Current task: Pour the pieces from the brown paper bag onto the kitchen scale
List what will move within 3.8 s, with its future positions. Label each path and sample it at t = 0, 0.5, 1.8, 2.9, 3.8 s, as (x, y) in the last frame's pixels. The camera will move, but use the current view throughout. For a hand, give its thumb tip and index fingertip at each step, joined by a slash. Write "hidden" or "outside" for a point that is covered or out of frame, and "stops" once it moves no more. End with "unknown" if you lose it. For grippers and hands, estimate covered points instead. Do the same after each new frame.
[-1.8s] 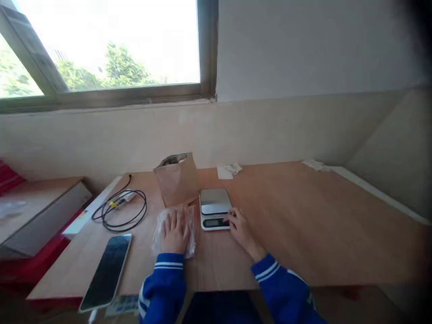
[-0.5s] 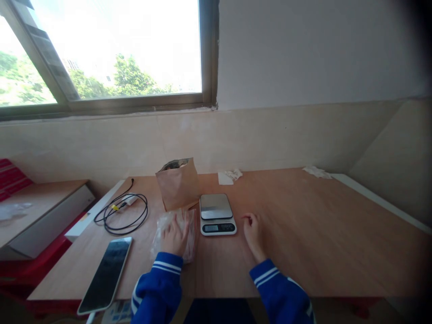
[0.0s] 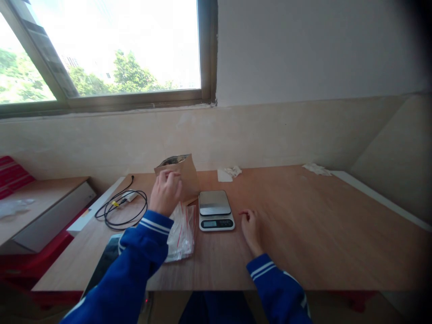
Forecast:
curved brown dried pieces: hidden hidden hidden (174, 155) (212, 200)
left hand: (180, 182)/(180, 175) (175, 162)/(176, 162) (178, 161)/(177, 165) (175, 154)/(174, 154) (210, 191)/(207, 186)

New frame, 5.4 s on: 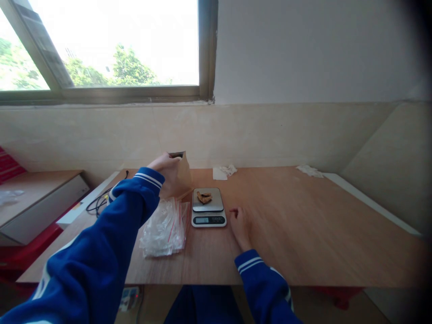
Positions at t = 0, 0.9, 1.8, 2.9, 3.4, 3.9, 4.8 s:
dark brown dried piece: hidden hidden hidden hidden (176, 154) (180, 157) (195, 199)
right hand: (234, 214)/(231, 212) (235, 214)/(229, 214) (214, 218)/(210, 205) (244, 208)/(242, 205) (243, 209)/(241, 206) stops

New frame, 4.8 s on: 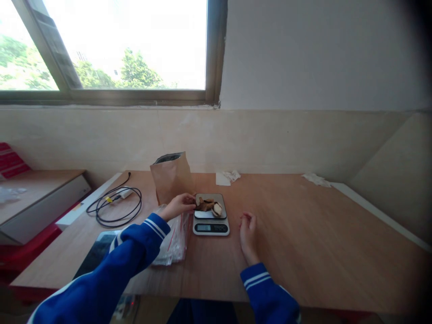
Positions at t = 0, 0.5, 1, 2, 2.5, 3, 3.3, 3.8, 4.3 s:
dark brown dried piece: (197, 205) (200, 208) (191, 206) (190, 199) (203, 211) stops
left hand: (197, 207)/(196, 202) (203, 206)/(202, 205) (190, 198)/(188, 205) (190, 201)/(192, 197) (199, 210)/(206, 207) (200, 208)/(200, 206) (197, 204)/(199, 204) (194, 202)/(199, 192) (183, 176)/(185, 171)

